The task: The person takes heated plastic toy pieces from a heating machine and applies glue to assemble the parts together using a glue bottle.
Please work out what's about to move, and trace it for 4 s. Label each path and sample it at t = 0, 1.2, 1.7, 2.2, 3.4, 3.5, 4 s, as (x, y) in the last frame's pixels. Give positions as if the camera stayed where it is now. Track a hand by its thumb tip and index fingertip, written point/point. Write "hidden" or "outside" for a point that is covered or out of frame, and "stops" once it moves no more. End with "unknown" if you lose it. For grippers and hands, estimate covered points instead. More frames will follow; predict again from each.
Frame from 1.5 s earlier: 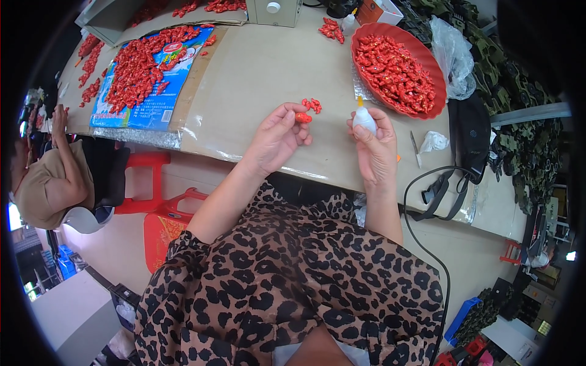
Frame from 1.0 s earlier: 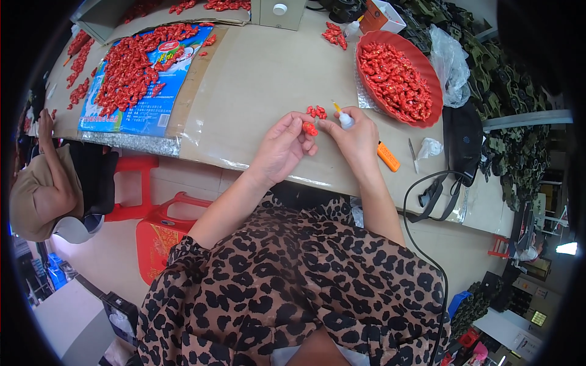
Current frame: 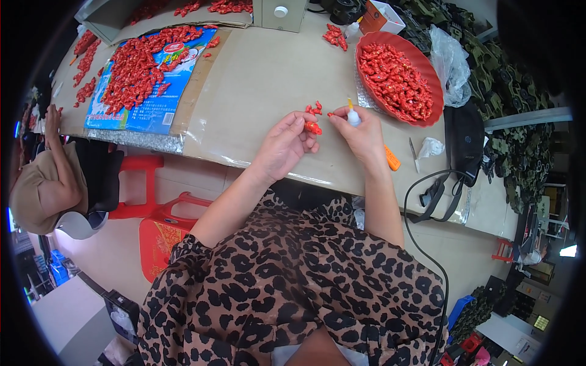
white glue bottle with yellow nozzle: (353, 118) (354, 145) (354, 144) (360, 141) (355, 142) stops
red plastic toy body: (313, 127) hidden (320, 136) (323, 133) (325, 138) stops
small red plastic toy part: (330, 114) (325, 138) (326, 138) (330, 136) (331, 141) stops
right hand: (335, 120)/(339, 118) (329, 143)/(332, 140) (332, 141)/(332, 138) (339, 138)/(337, 136) (335, 141)/(336, 141) stops

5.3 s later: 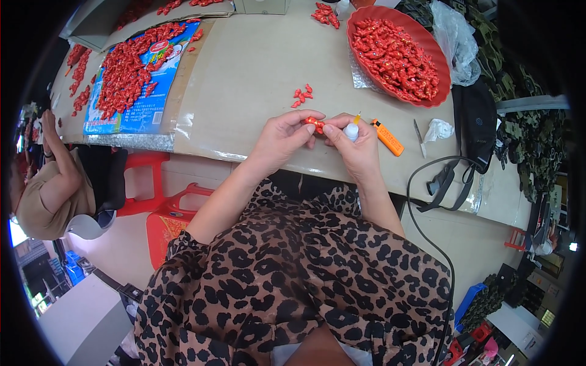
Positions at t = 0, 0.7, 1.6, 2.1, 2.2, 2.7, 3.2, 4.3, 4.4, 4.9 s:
white glue bottle with yellow nozzle: (352, 131) (349, 134) (347, 159) (349, 158) (350, 159) (354, 169) (353, 154) (343, 136) (346, 133) (347, 128)
red plastic toy body: (314, 123) (312, 125) (311, 145) (311, 145) (312, 145) (315, 154) (316, 139) (310, 127) (315, 127) (315, 122)
small red plastic toy part: (321, 124) (319, 127) (317, 149) (318, 148) (319, 149) (321, 157) (323, 143) hidden hidden hidden
left hand: (314, 129)/(325, 119) (312, 131)/(323, 121) (311, 150)/(323, 141) (309, 147)/(322, 140) (310, 148)/(323, 140) (313, 158)/(326, 146) (316, 147)/(328, 133) (310, 130)/(319, 125) (309, 125)/(320, 122) (308, 118)/(314, 118)
right hand: (328, 128)/(327, 127) (323, 131)/(324, 130) (322, 155)/(324, 151) (324, 154)/(325, 149) (324, 155)/(326, 150) (328, 162)/(327, 157) (328, 149)/(329, 145) (321, 133)/(321, 130) (324, 129)/(323, 127) (326, 124)/(325, 122)

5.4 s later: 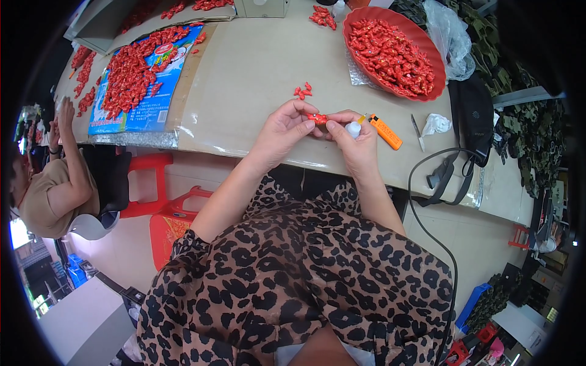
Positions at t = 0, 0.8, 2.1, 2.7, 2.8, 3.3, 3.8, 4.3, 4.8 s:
white glue bottle with yellow nozzle: (353, 129) (312, 165) (199, 184) (275, 193) (285, 199) (301, 161) (288, 184) stops
red plastic toy body: (317, 118) (281, 85) hidden hidden hidden hidden hidden hidden hidden
red plastic toy body: hidden hidden hidden (140, 122) (179, 160) (234, 171) (237, 168) (240, 168) hidden
left hand: (315, 123)/(317, 114) (283, 95)/(284, 88) (105, 44)/(105, 38) (128, 117)/(142, 103) (166, 160)/(180, 140) (244, 178)/(234, 163) (245, 177)/(235, 163) (248, 175)/(238, 162) unknown
right hand: (332, 124)/(331, 118) (283, 155)/(286, 149) (182, 175)/(186, 167) (278, 187)/(278, 167) (285, 196)/(285, 174) (299, 168)/(302, 150) (282, 186)/(292, 171) stops

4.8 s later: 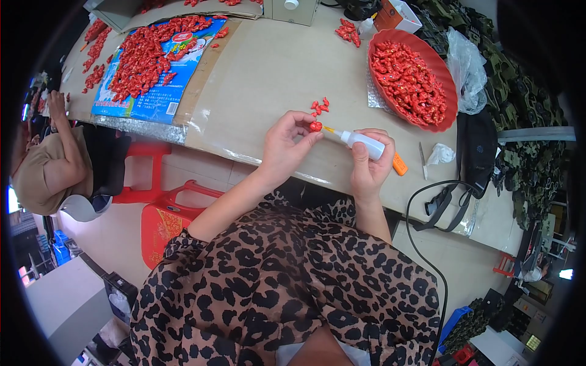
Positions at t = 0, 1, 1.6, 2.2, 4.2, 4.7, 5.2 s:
white glue bottle with yellow nozzle: (363, 144) (363, 143) (364, 143) (375, 134) (360, 144) stops
right hand: (359, 145)/(369, 135) (356, 143)/(367, 135) (358, 142)/(368, 135) (381, 133)/(379, 126) (355, 143)/(363, 136) unknown

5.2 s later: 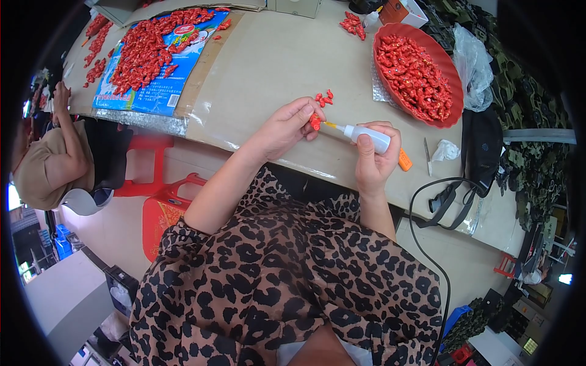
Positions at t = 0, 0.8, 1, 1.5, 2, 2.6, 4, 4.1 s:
white glue bottle with yellow nozzle: (369, 138) (367, 139) (371, 137) (380, 135) (375, 134) (383, 132) stops
red plastic toy body: hidden (316, 121) (317, 122) (324, 113) (324, 116) (326, 112) stops

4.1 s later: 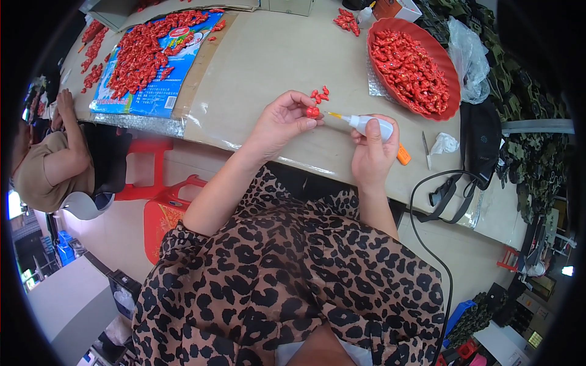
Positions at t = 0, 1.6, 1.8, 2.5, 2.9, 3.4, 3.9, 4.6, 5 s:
white glue bottle with yellow nozzle: (372, 127) (355, 129) (356, 130) (357, 132) (370, 132) (367, 118) (357, 120) (371, 120) (369, 136)
red plastic toy body: (312, 113) hidden hidden (309, 119) (309, 119) (289, 112) (305, 123) (306, 120) (325, 132)
right hand: (373, 122)/(373, 118) (355, 126)/(357, 120) unknown

